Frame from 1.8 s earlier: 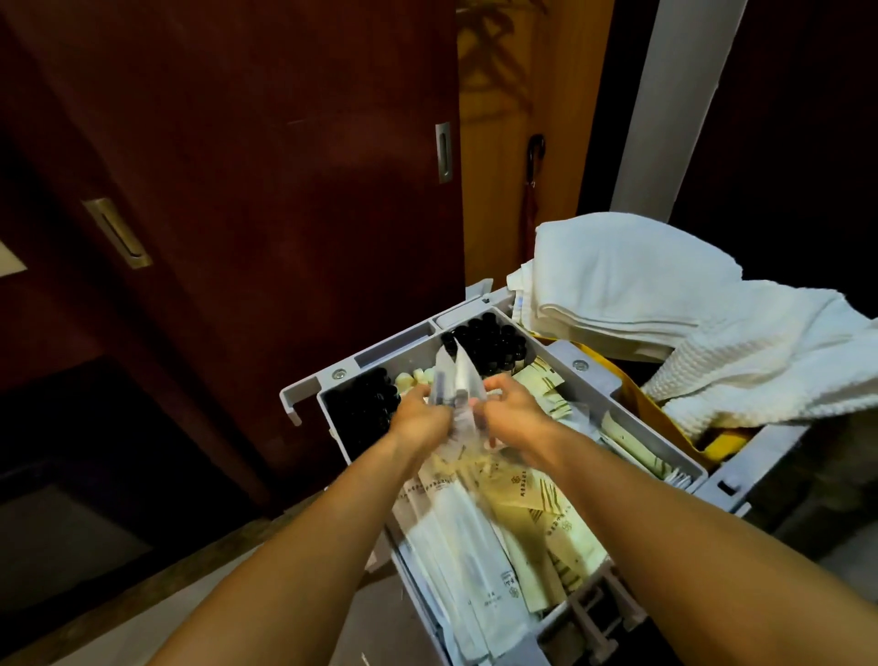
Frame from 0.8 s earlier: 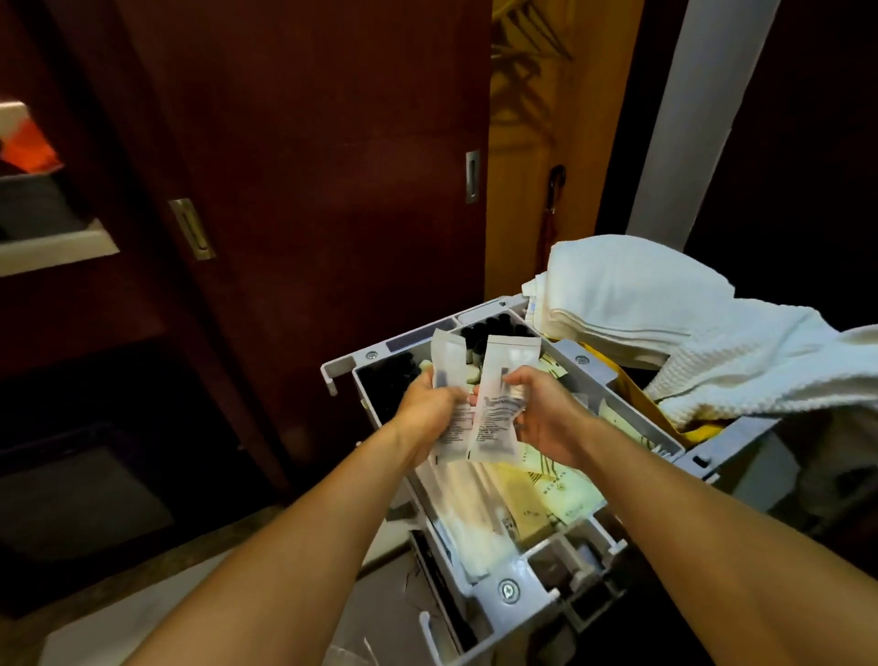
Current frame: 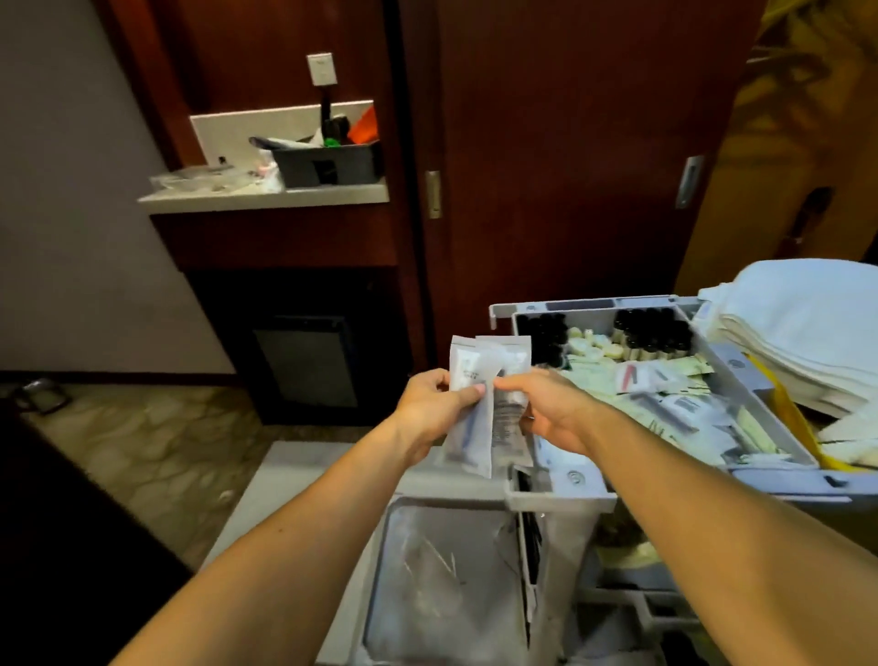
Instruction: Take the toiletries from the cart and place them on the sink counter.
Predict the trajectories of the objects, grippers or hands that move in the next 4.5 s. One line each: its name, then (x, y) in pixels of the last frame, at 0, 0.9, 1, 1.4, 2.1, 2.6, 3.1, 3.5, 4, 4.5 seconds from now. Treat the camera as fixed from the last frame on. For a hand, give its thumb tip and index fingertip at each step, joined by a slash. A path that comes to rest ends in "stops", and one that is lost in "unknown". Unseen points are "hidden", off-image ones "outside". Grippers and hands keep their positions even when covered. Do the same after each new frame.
razor kit in frosted packet: (473, 409) outside outside hidden hidden hidden hidden hidden hidden hidden
razor kit in frosted packet: (512, 405) outside outside outside hidden hidden hidden hidden hidden hidden
left hand: (482, 386)/(476, 390) outside outside unknown
right hand: (493, 385)/(485, 382) outside outside unknown

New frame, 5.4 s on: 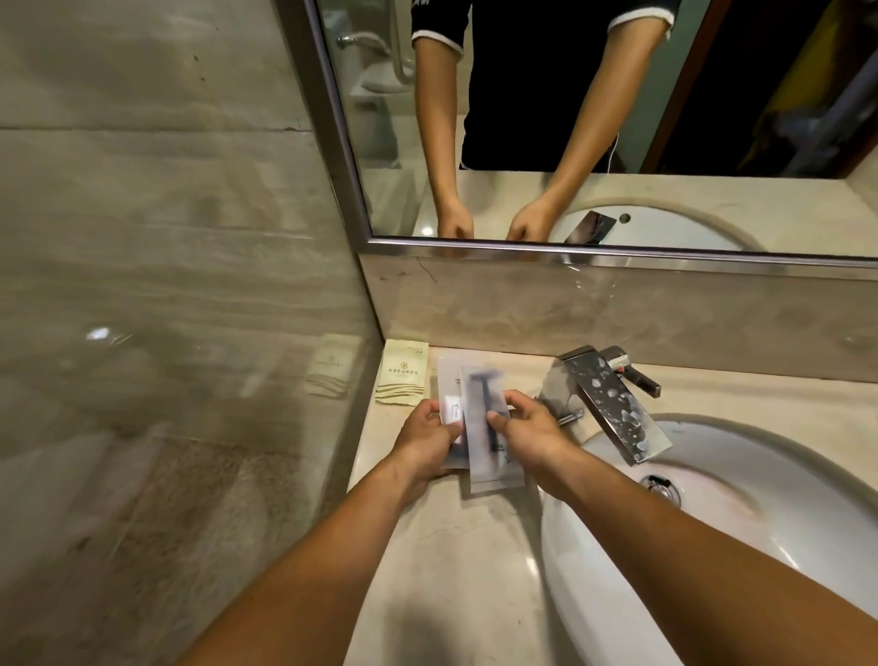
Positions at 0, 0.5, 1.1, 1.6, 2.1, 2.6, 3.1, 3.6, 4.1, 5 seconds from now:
razor kit in frosted packet: (453, 409) (442, 418) (442, 442) (460, 440) hidden hidden hidden hidden hidden hidden
razor kit in frosted packet: (488, 428) (486, 410) (465, 438) (469, 429) (472, 405) (461, 381) (456, 379) (455, 390) stops
left hand: (462, 429)/(456, 415) (454, 426)/(442, 407) (439, 408)/(453, 414) (468, 392)/(455, 395) (470, 397)/(451, 388) (463, 418)/(460, 365) (451, 423)/(466, 388) (450, 437)/(452, 393) (468, 485)/(465, 430) outside
right hand: (488, 415)/(478, 408) (480, 390)/(478, 404) (469, 419)/(491, 432) (477, 402)/(491, 401) (498, 414)/(499, 407) (484, 405)/(474, 390) (478, 417)/(470, 406) (481, 420)/(481, 399) (559, 466)/(539, 426) outside

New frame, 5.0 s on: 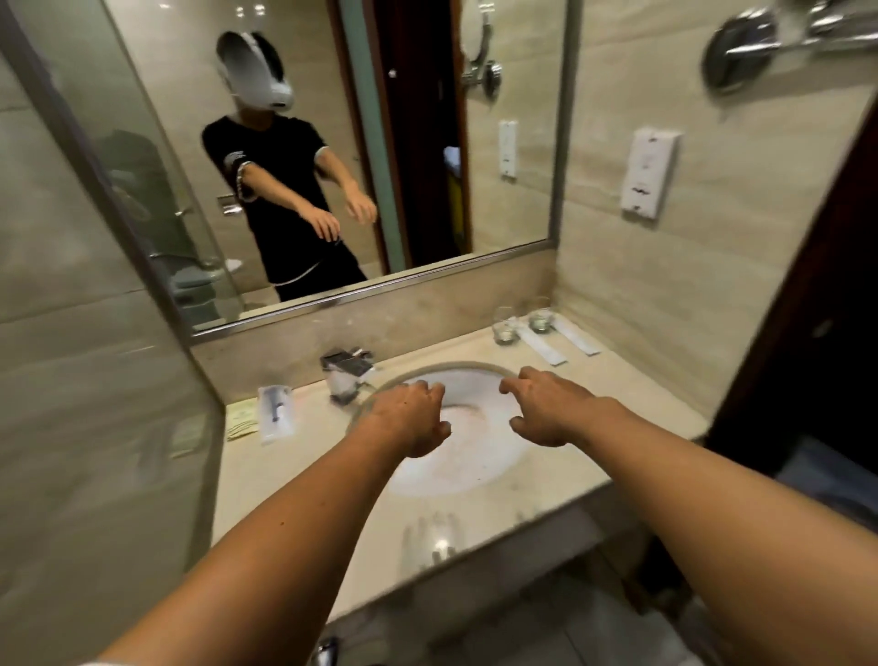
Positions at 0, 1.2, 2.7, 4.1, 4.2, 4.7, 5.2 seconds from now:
left hand: (450, 419)/(434, 394) outside outside outside outside outside outside
right hand: (511, 413)/(500, 384) outside outside outside outside outside outside

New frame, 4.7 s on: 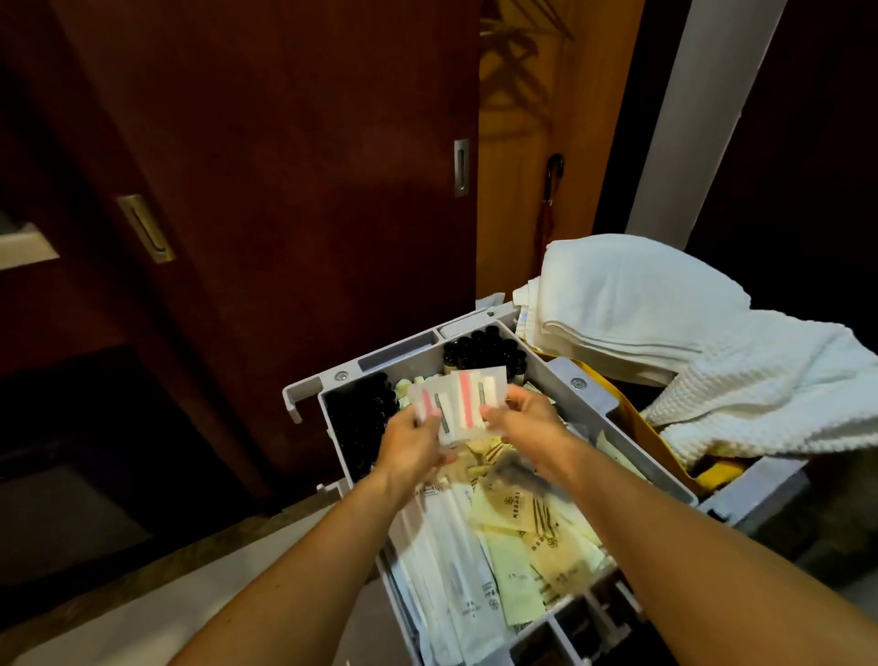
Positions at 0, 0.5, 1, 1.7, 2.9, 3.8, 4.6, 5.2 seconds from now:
vanity kit packet with pink nail file: (435, 409) (396, 474) outside hidden hidden hidden hidden hidden
vanity kit packet with pink nail file: (479, 400) (454, 475) outside hidden hidden hidden hidden hidden
left hand: (436, 413)/(444, 418) (396, 497)/(405, 478) outside unknown
right hand: (481, 409)/(478, 406) (456, 486)/(451, 471) outside unknown

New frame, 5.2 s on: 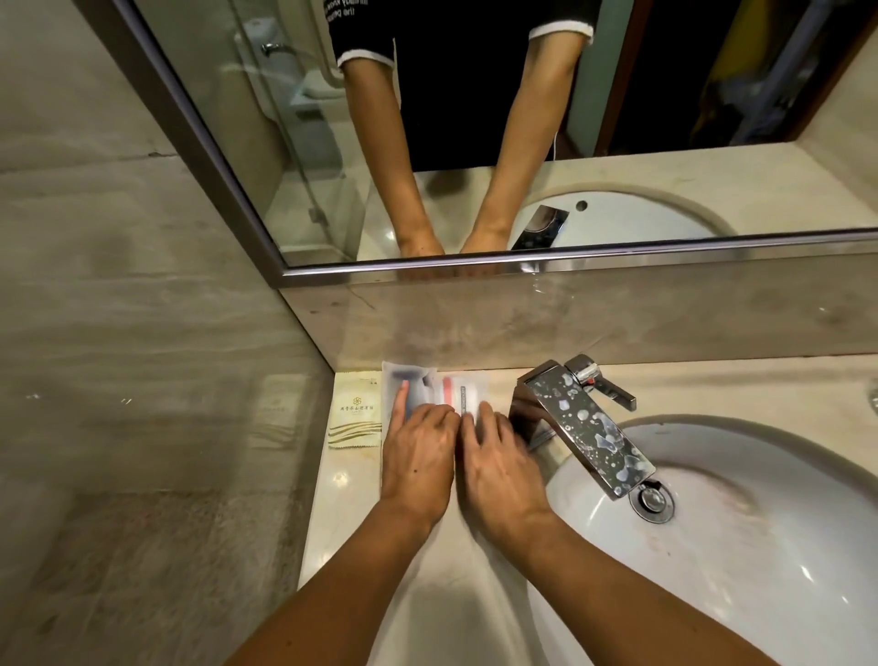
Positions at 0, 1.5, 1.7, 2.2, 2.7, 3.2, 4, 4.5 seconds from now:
vanity kit packet with pink nail file: (462, 398) (476, 436) (476, 436) (476, 436) hidden hidden hidden hidden
left hand: (453, 430)/(461, 428) outside outside unknown
right hand: (475, 446)/(470, 406) outside outside unknown

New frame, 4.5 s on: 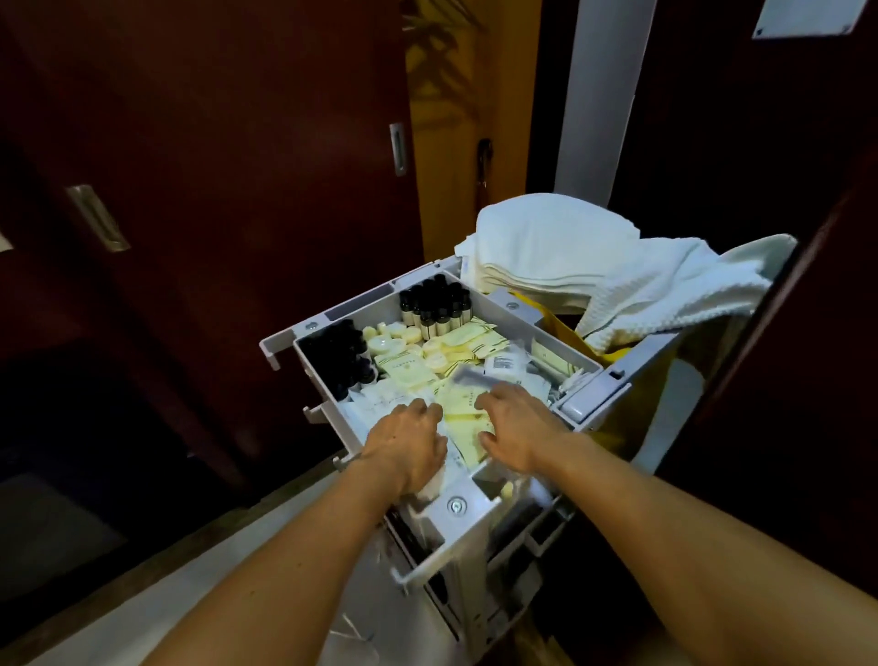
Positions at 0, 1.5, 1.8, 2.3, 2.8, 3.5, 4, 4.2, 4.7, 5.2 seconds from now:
small round wrapped soap: hidden (437, 345) (440, 341) (459, 341) (456, 346) (425, 378) (339, 460) (291, 526) outside hidden
small round wrapped soap: hidden (450, 361) (461, 350) (486, 353) (488, 352) (469, 371) (388, 429) (342, 485) outside hidden
left hand: (445, 431)/(437, 411) (441, 350)/(437, 330) (438, 338)/(435, 332) (456, 343)/(461, 338) (463, 349)/(457, 349) (436, 381)/(432, 370) (345, 463)/(349, 448) (320, 549)/(308, 512) outside unknown
right hand: (475, 431)/(475, 400) (439, 366)/(441, 353) (450, 355)/(456, 345) (474, 356)/(474, 344) (477, 359)/(485, 345) (462, 397)/(452, 365) (393, 463)/(365, 433) (353, 526)/(319, 492) outside unknown

